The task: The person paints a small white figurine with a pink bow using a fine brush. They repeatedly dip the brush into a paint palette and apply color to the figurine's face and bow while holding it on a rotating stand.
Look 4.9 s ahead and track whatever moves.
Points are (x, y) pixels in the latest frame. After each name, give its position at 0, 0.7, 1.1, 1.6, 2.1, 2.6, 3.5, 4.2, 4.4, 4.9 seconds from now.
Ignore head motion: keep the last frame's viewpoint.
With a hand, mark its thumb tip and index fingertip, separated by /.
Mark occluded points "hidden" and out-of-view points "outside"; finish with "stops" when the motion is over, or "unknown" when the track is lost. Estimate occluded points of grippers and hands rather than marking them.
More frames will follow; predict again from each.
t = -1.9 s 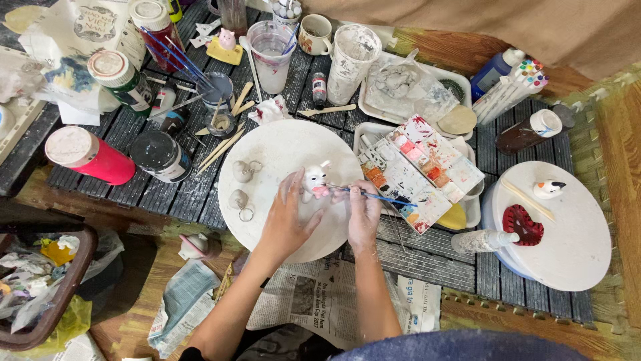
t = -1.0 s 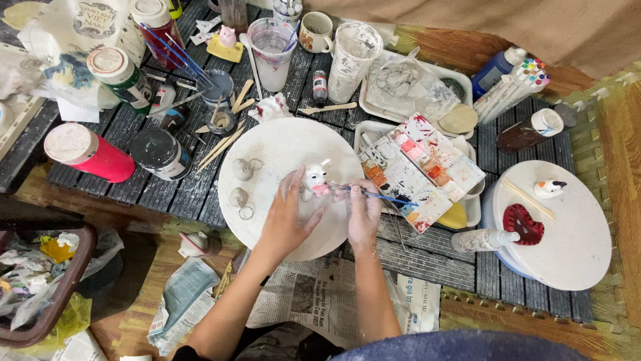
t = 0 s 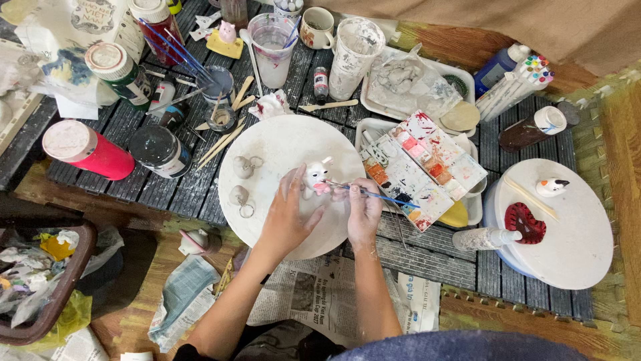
right hand: (354, 187)/(351, 183) (357, 185)/(354, 182) (355, 186)/(352, 183) (357, 186)/(354, 181) (360, 186)/(357, 181) (354, 186)/(351, 183) (357, 185)/(355, 180) (381, 186)/(374, 181) (360, 187)/(356, 183) (364, 187)/(359, 183)

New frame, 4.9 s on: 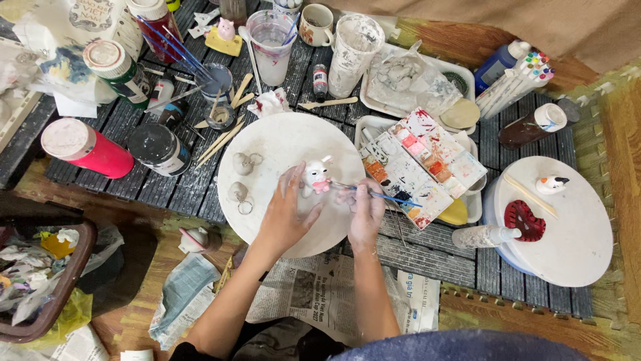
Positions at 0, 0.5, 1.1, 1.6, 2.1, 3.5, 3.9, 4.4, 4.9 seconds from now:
fine blue paintbrush: (376, 195) (374, 209) (364, 195) (364, 199) (369, 199) stops
right hand: (363, 187)/(359, 183) (357, 201)/(356, 195) (348, 187)/(344, 180) (344, 192)/(342, 188) (354, 193)/(349, 187) (355, 192)/(351, 186) (354, 192)/(352, 184) (364, 195)/(364, 186) (354, 191)/(352, 186)

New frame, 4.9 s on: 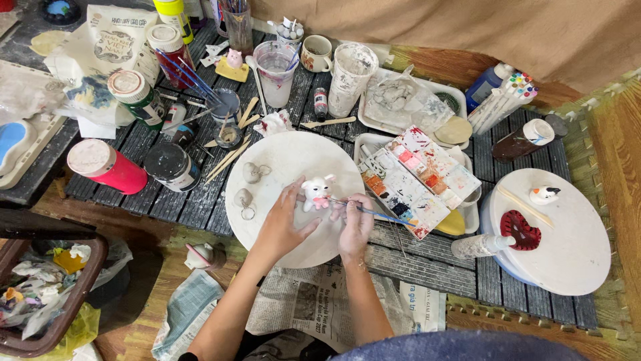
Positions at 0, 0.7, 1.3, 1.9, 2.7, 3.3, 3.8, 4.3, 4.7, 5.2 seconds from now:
fine blue paintbrush: (369, 212) (369, 212) (376, 221) (346, 232) (351, 240) (343, 239) (338, 215) (336, 216) (338, 214) (350, 232)
right hand: (352, 203)/(349, 197) (352, 203)/(351, 196) (364, 207)/(358, 197) (340, 209)/(336, 198) (349, 213)/(352, 201) (338, 220)/(338, 209) (318, 200)/(343, 183) (314, 201)/(338, 181) (317, 202)/(340, 183) (335, 209)/(353, 194)

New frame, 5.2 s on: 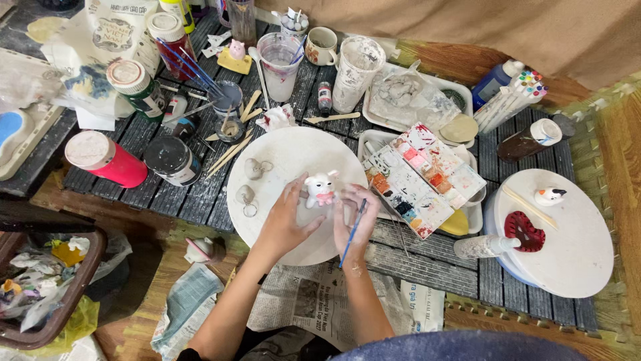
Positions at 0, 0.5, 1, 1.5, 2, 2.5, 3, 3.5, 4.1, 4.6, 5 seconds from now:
fine blue paintbrush: (354, 229) (377, 218) (372, 205) (373, 206) stops
right hand: (339, 205)/(357, 190) (362, 203)/(348, 197) stops

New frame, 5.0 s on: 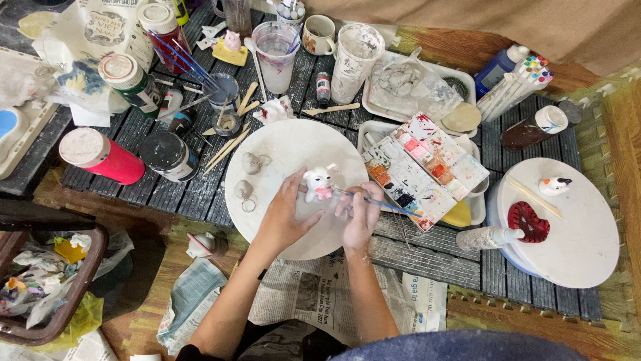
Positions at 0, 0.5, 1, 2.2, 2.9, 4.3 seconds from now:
fine blue paintbrush: (376, 203) (382, 210) (375, 201) (467, 157) (407, 190) (374, 196)
right hand: (359, 195)/(362, 185) (369, 200)/(369, 193) (356, 193)/(352, 191) (452, 151)/(455, 152) (394, 185)/(388, 184) (366, 193)/(361, 187)

